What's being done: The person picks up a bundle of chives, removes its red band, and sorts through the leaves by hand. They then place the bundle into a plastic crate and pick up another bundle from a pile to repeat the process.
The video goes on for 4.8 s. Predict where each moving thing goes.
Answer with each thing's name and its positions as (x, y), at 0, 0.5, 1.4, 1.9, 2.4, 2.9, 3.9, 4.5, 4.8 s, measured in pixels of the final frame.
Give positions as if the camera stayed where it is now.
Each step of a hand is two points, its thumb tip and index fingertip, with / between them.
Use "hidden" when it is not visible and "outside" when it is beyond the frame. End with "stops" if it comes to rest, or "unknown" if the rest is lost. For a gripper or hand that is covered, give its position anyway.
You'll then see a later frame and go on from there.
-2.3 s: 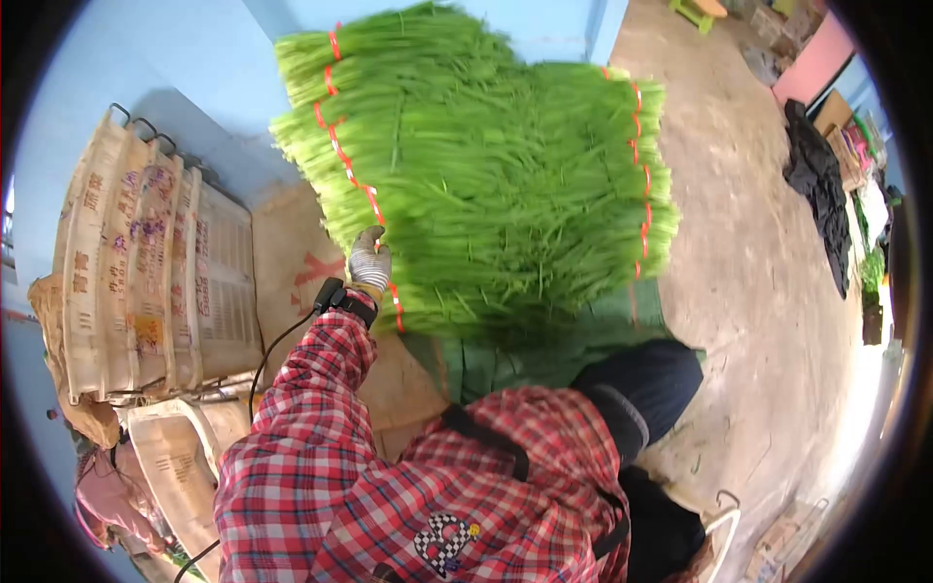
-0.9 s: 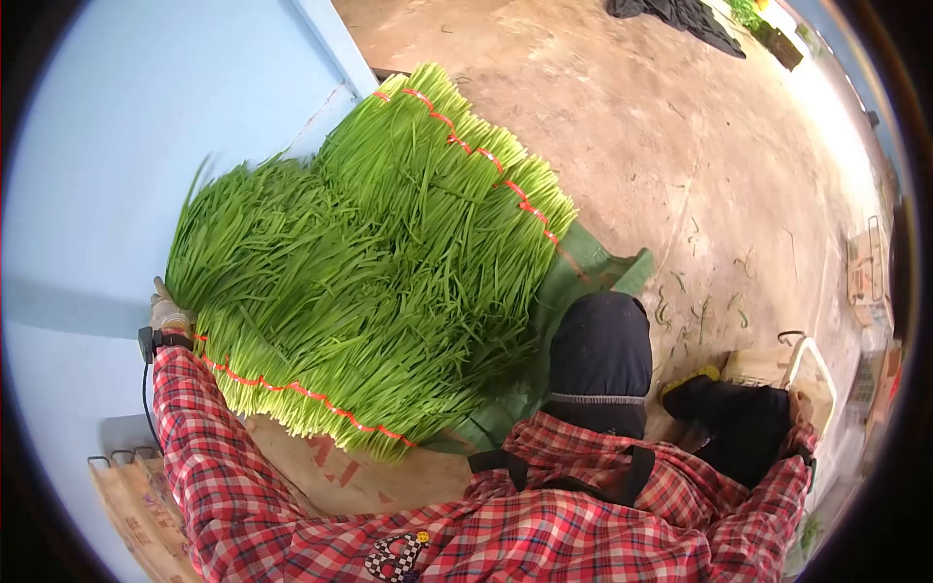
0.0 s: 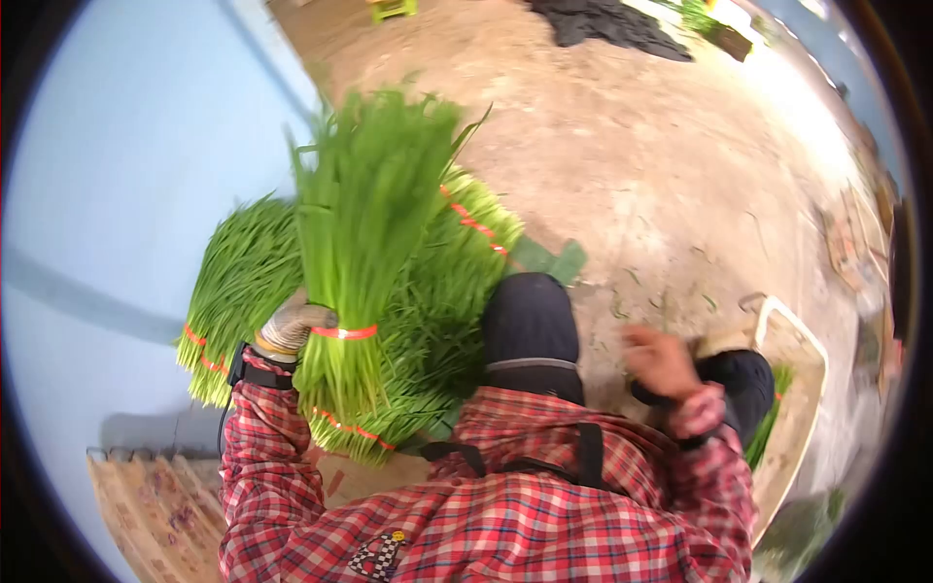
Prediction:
bundle of green chives with red band: (362, 248) (601, 296) (610, 296) (656, 289) (633, 294) (672, 261) (635, 329) (626, 332) (605, 324)
left hand: (327, 315)/(346, 287) (543, 385)/(526, 287) (587, 296)/(562, 268) (602, 305)/(591, 283) (576, 296)/(567, 276) (619, 305)/(625, 269) (590, 392)/(611, 360) (606, 410)/(618, 373) (605, 430)/(627, 401)
right hand: (638, 357)/(635, 328) (633, 373)/(613, 337) (713, 352)/(707, 343) (646, 387)/(672, 332) (635, 407)/(664, 353) (653, 378)/(677, 327) (672, 452)/(672, 431) (656, 366)/(681, 309) (570, 379)/(576, 286)

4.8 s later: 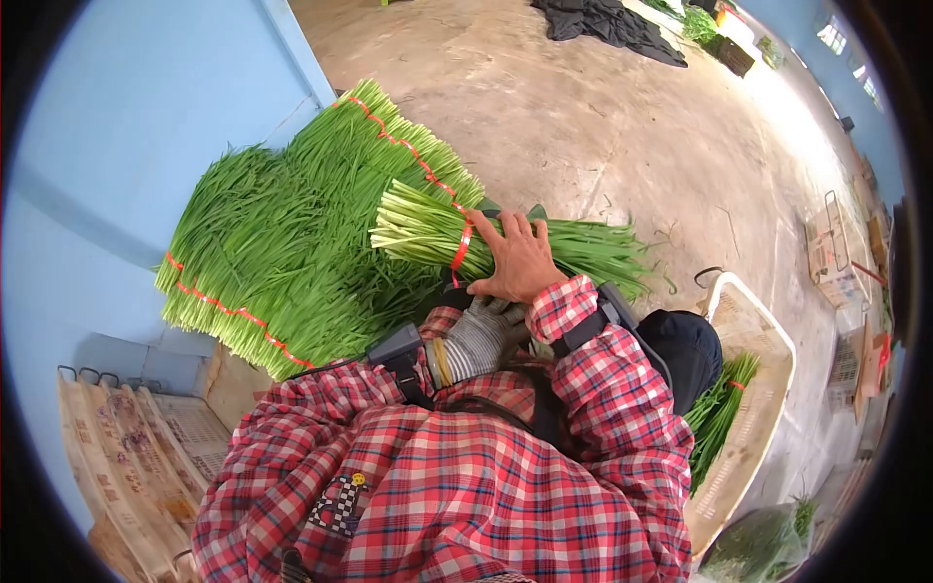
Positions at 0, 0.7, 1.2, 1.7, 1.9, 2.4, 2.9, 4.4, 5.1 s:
bundle of green chives with red band: (503, 243) (856, 360) (744, 450) (719, 393) (717, 395) (725, 389) hidden hidden hidden
left hand: (515, 352)/(537, 328) (508, 301)/(528, 298) (494, 241)/(505, 233) (501, 241)/(496, 227) (504, 240)/(497, 226) (502, 242)/(512, 230) (366, 277)/(358, 264) (214, 270)/(201, 253) (229, 258)/(228, 255)
right hand: (475, 288)/(476, 210) (798, 306)/(830, 278) (734, 447)/(759, 441) (702, 389)/(729, 383) stops

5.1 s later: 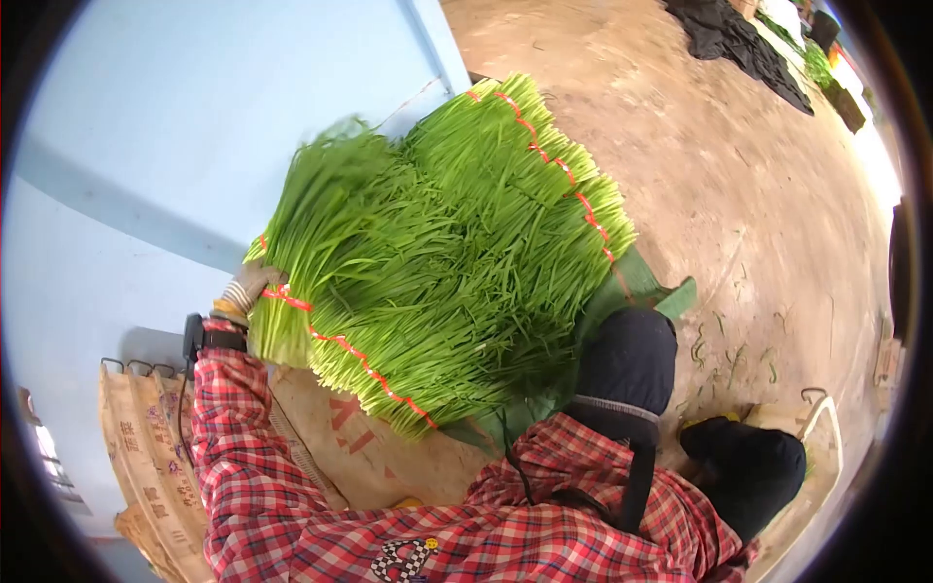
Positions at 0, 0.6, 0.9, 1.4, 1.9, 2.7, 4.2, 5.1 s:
bundle of green chives with red band: (303, 240) (655, 305) (679, 320) (728, 366) (745, 377) (737, 374) (781, 394) (762, 382)
left hand: (282, 276)/(282, 266) (547, 341)/(550, 339) (593, 387)/(603, 348) (704, 353)/(698, 354) (728, 369)/(722, 369) (739, 356)/(717, 304) (739, 432)/(773, 395) (733, 404)/(751, 363)

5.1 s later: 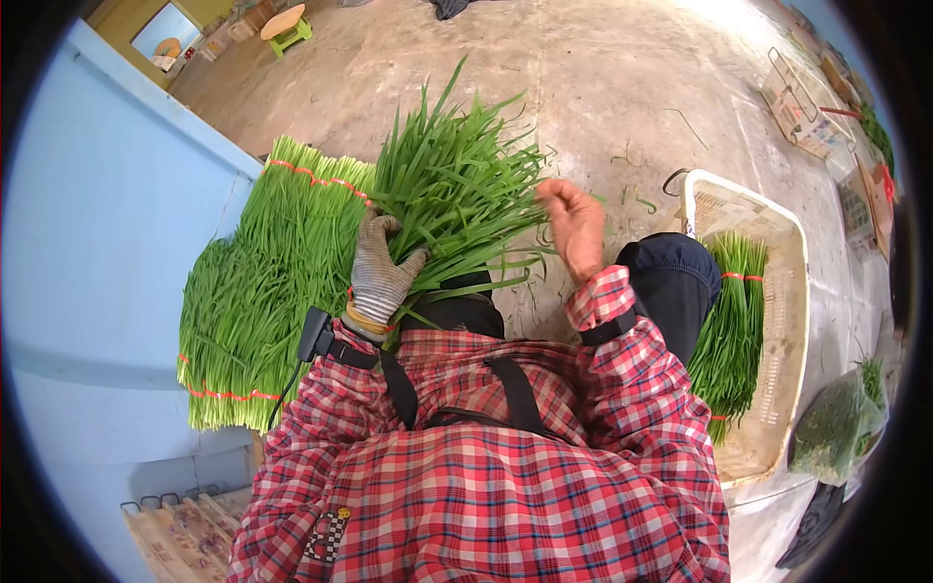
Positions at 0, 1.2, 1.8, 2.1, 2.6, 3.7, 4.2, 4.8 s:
left hand: (421, 253)/(394, 224) (435, 258)/(404, 224) (438, 258)/(408, 223) (437, 257)/(410, 223) (443, 259)/(418, 221) (449, 270)/(438, 236) (450, 272)/(439, 239) (448, 279)/(440, 253)
right hand: (540, 201)/(532, 194) (483, 194)/(471, 184) (493, 212)/(487, 206) (509, 196)/(508, 188) (508, 194)/(504, 189) (547, 172)/(540, 161) (490, 184)/(492, 174) (501, 201)/(501, 197)

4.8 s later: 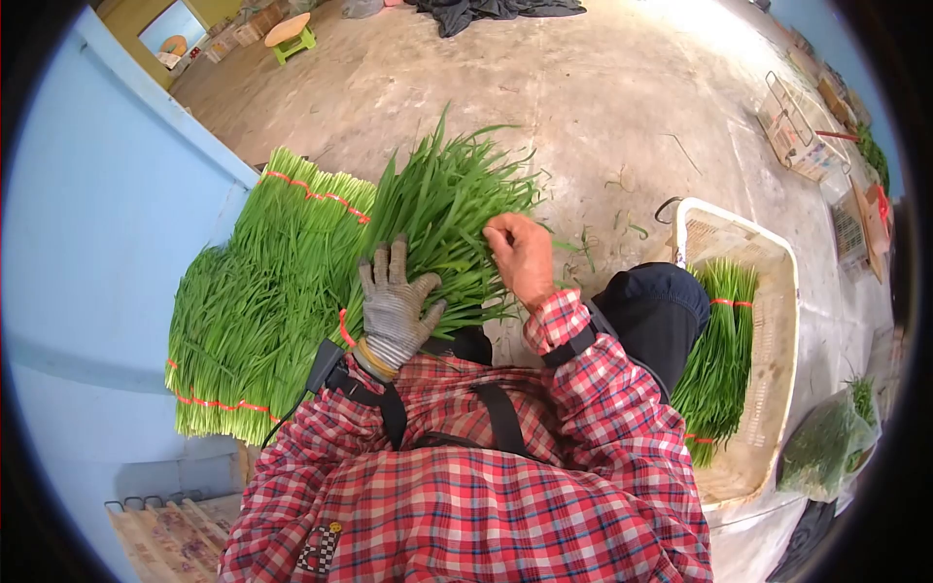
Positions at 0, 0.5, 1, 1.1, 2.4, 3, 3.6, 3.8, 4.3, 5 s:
right hand: (494, 231)/(494, 228) (523, 194)/(512, 184) (505, 213)/(503, 185) (499, 218)/(500, 192) (556, 200)/(556, 191) (516, 226)/(508, 221) (494, 223)/(497, 200) (492, 223)/(494, 199) (490, 218)/(487, 213) (526, 177)/(525, 179)

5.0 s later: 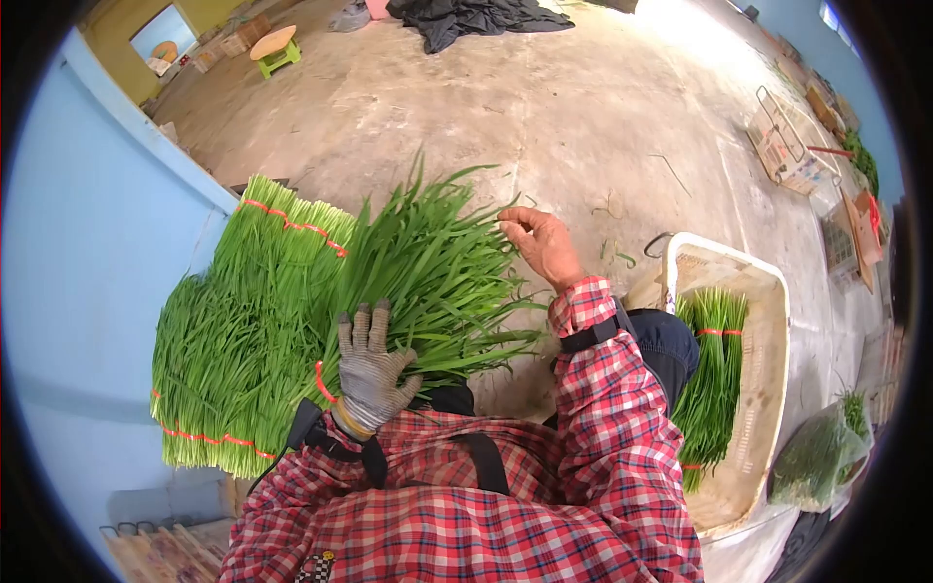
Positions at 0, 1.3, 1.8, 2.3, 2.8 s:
bundle of green chives with red band: (405, 299) (382, 313) stops
right hand: (509, 225)/(508, 226) (461, 307)/(460, 301) (572, 215)/(567, 216) (442, 298)/(431, 283) (479, 264)/(471, 260)

